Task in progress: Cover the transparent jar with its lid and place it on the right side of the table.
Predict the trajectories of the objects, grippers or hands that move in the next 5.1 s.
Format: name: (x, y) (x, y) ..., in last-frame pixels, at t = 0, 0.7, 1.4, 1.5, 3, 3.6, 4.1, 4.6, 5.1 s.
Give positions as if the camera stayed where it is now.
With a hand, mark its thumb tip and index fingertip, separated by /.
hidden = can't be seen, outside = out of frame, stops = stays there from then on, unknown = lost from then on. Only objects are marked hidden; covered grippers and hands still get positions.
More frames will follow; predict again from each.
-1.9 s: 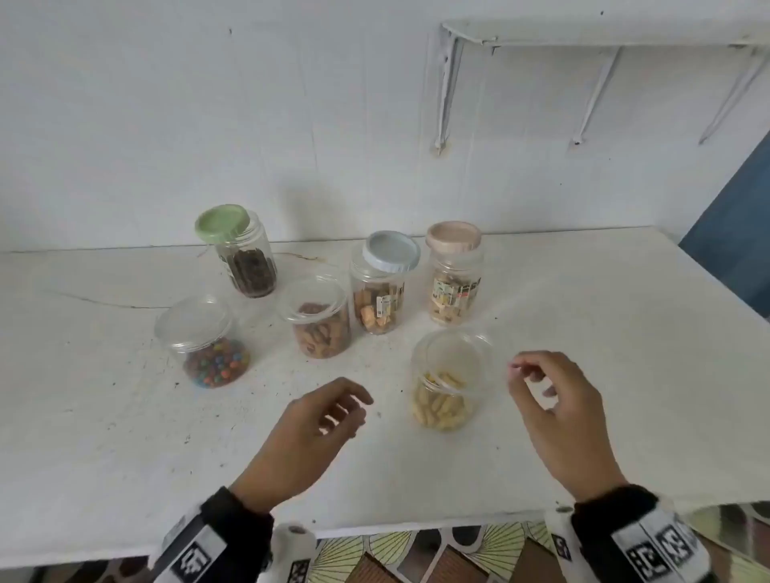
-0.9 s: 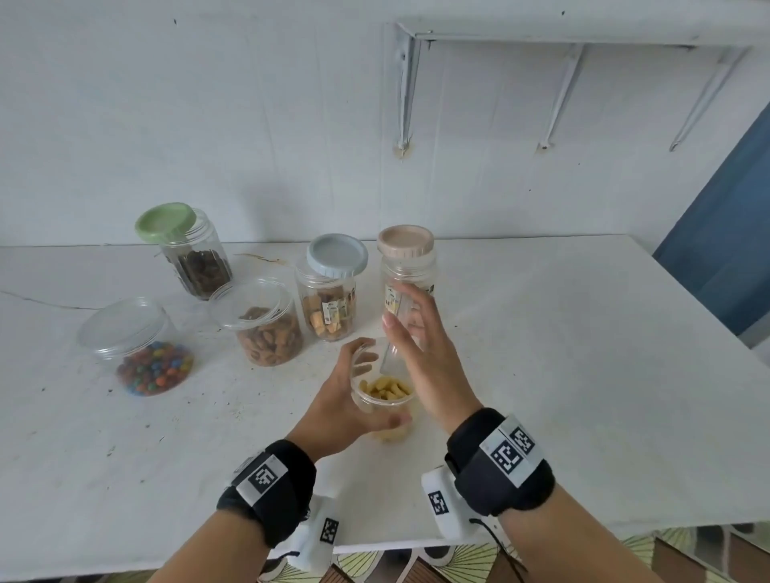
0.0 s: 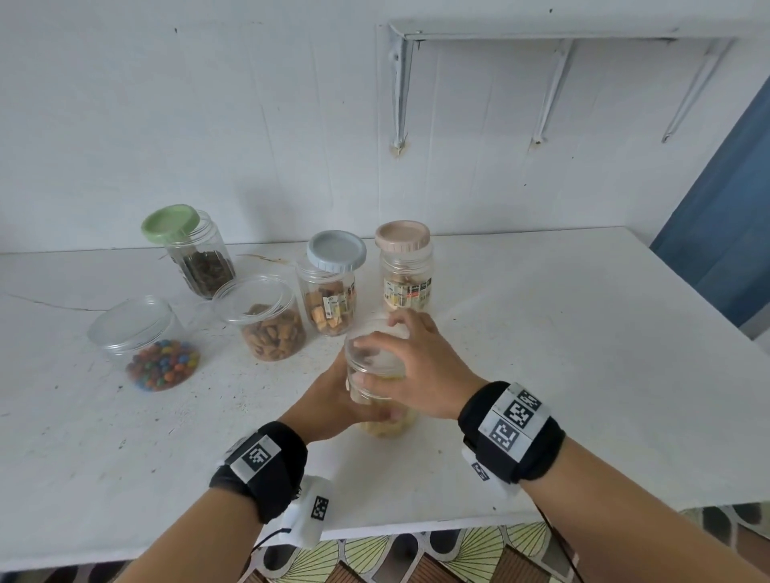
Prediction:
clear jar of yellow snacks: (383, 394) (384, 399) (387, 405) (388, 403) (384, 396) (388, 404) (405, 365) hidden hidden
transparent round lid: (380, 349) (381, 363) (382, 367) (382, 364) (383, 365) (389, 365) (411, 330) hidden hidden
left hand: (397, 414)/(379, 340) (396, 421)/(376, 358) (392, 419)/(366, 374) (391, 418)/(366, 373) (395, 424)/(362, 372) (389, 423)/(368, 367) (370, 382)/(367, 332) unknown
right hand: (359, 380)/(358, 343) (367, 402)/(352, 343) (356, 372)/(382, 340) (359, 364)/(396, 338) (356, 389)/(364, 347) (376, 384)/(373, 338) (401, 368)/(408, 312) unknown

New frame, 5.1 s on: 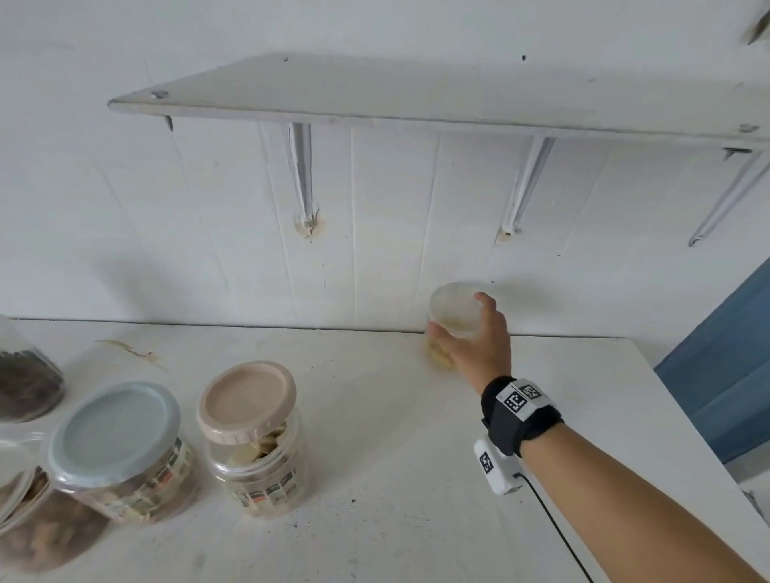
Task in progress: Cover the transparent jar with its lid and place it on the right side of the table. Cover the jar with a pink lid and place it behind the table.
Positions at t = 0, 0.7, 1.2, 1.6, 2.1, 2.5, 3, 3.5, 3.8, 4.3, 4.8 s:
tall labeled jar of pale snacks: (261, 466) (261, 466) (261, 466) (261, 466) (258, 463) (250, 560) outside outside outside outside outside
pink lid: (247, 402) (247, 402) (247, 402) (247, 402) (250, 403) (251, 492) outside outside outside outside outside

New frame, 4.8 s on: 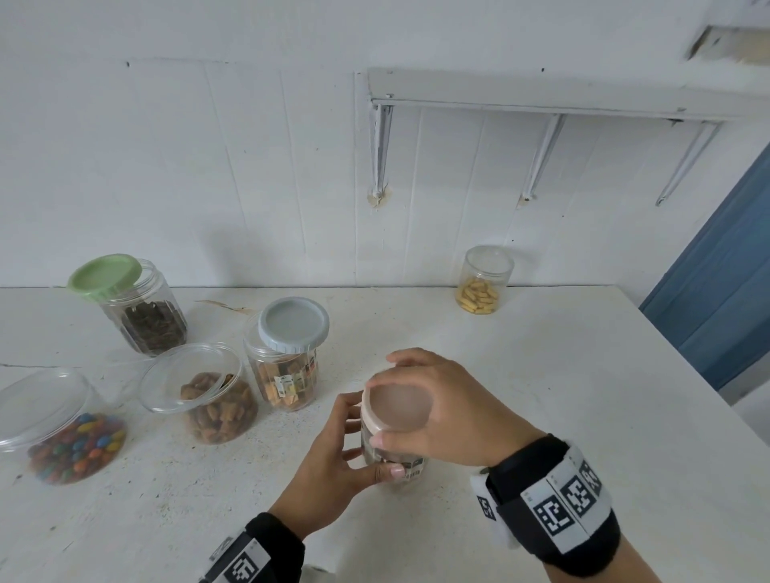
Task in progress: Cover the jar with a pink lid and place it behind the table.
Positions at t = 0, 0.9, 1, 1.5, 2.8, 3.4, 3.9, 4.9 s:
tall labeled jar of pale snacks: (395, 450) (389, 446) (390, 447) (394, 441) (409, 446) (401, 440) (410, 443) (385, 414)
pink lid: (399, 405) (410, 401) (413, 404) (426, 400) (451, 413) (428, 392) (439, 399) (397, 367)
left hand: (405, 467)/(377, 399) (410, 480)/(396, 388) (408, 484)/(399, 391) (418, 483)/(407, 383) (437, 486)/(421, 397) (431, 475)/(411, 386) (443, 479)/(424, 392) (414, 441)/(379, 367)
right hand: (373, 443)/(366, 380) (388, 435)/(377, 375) (398, 439)/(380, 381) (423, 436)/(395, 378) (419, 421)/(430, 382) (406, 395)/(405, 376) (418, 402)/(416, 381) (394, 418)/(407, 356)

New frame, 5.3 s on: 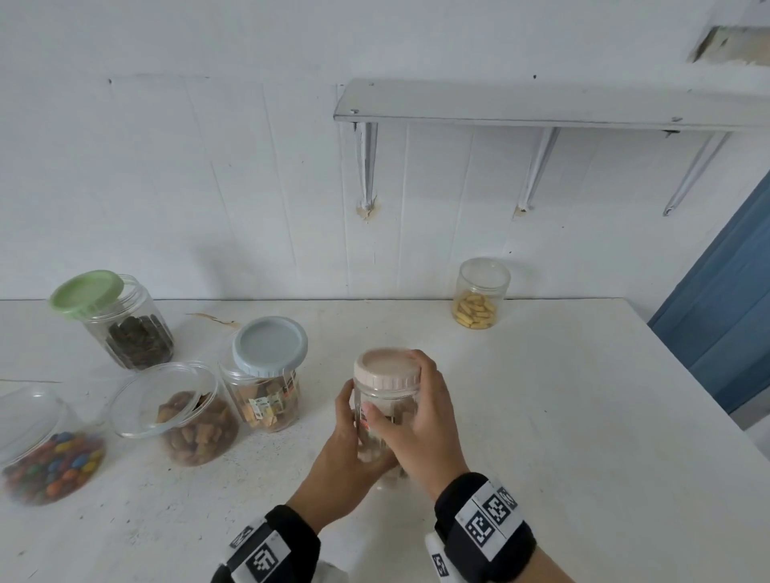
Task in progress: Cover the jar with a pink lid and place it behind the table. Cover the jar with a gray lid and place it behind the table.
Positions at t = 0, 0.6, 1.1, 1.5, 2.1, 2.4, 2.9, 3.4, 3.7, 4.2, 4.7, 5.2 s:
tall labeled jar of pale snacks: (384, 421) hidden hidden hidden (366, 287) stops
pink lid: (387, 369) hidden hidden hidden (366, 253) stops
tall labeled jar of golden biscuits: (263, 391) (263, 391) (263, 391) (263, 391) (263, 391) (263, 391) (258, 385) (294, 441) (299, 441) (326, 468) stops
blue-gray lid: (269, 346) (269, 346) (269, 346) (269, 346) (269, 346) (269, 346) (262, 348) (289, 402) (297, 415) (312, 427) stops

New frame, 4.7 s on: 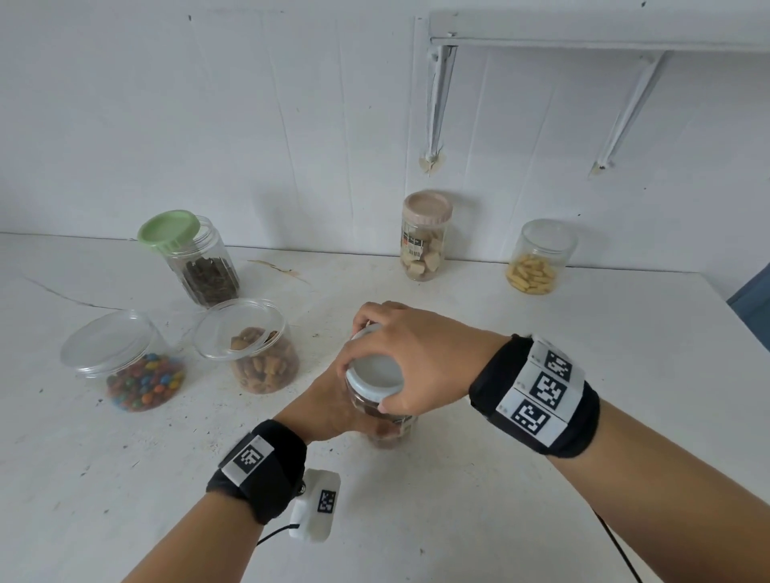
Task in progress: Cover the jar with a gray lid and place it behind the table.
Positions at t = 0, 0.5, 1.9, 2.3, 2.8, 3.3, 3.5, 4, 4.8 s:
tall labeled jar of golden biscuits: (384, 411) (387, 408) (396, 385) (404, 387) (414, 397) (417, 388) (411, 383) (413, 385) (422, 386)
blue-gray lid: (379, 364) (380, 365) (423, 349) (439, 364) (453, 381) (454, 370) (448, 369) (450, 372) (457, 369)
left hand: (389, 430)/(389, 363) (393, 429)/(388, 352) (433, 413)/(398, 331) (438, 424)/(412, 336) (441, 433)/(425, 347) (444, 425)/(425, 342) (439, 418)/(421, 338) (445, 421)/(424, 339) (455, 421)/(428, 335)
right hand: (381, 402)/(339, 371) (361, 403)/(340, 348) (409, 378)/(384, 325) (423, 375)/(408, 325) (441, 401)/(416, 345) (440, 355)/(441, 335) (442, 402)/(426, 334) (446, 401)/(432, 340) (448, 380)/(438, 334)

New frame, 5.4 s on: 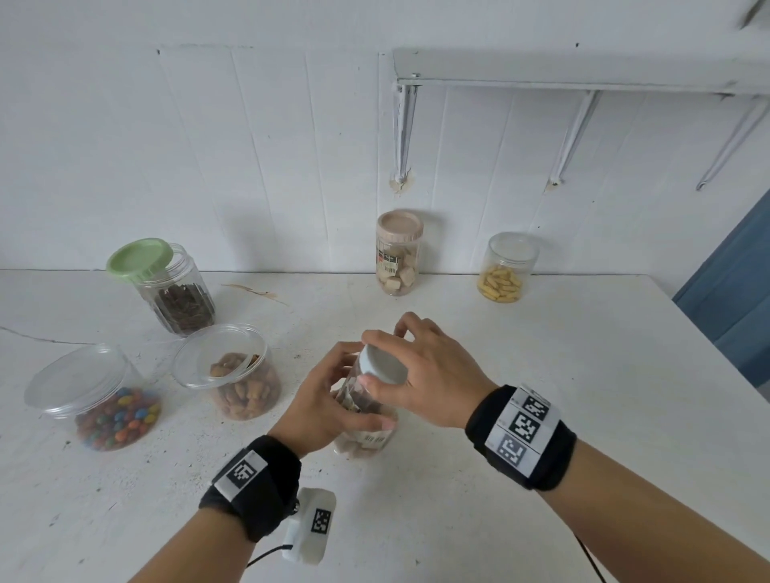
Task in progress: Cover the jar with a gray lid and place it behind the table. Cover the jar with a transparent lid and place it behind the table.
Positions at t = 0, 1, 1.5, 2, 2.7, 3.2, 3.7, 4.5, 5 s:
tall labeled jar of golden biscuits: (363, 412) (349, 423) (339, 409) hidden hidden hidden (328, 262) stops
blue-gray lid: (385, 364) (355, 369) (339, 355) hidden hidden hidden (325, 226) stops
short clear jar of brown snacks: (241, 381) (241, 381) (241, 381) (241, 381) (241, 381) (241, 381) (241, 381) (236, 380) (270, 405)
transparent round lid: (218, 356) (218, 356) (218, 356) (218, 356) (218, 356) (218, 356) (218, 356) (221, 357) (267, 359)
left hand: (390, 422)/(372, 356) (372, 436)/(349, 365) (354, 407)/(327, 347) unknown
right hand: (363, 377)/(365, 338) (324, 384)/(333, 348) (311, 385)/(335, 338) unknown

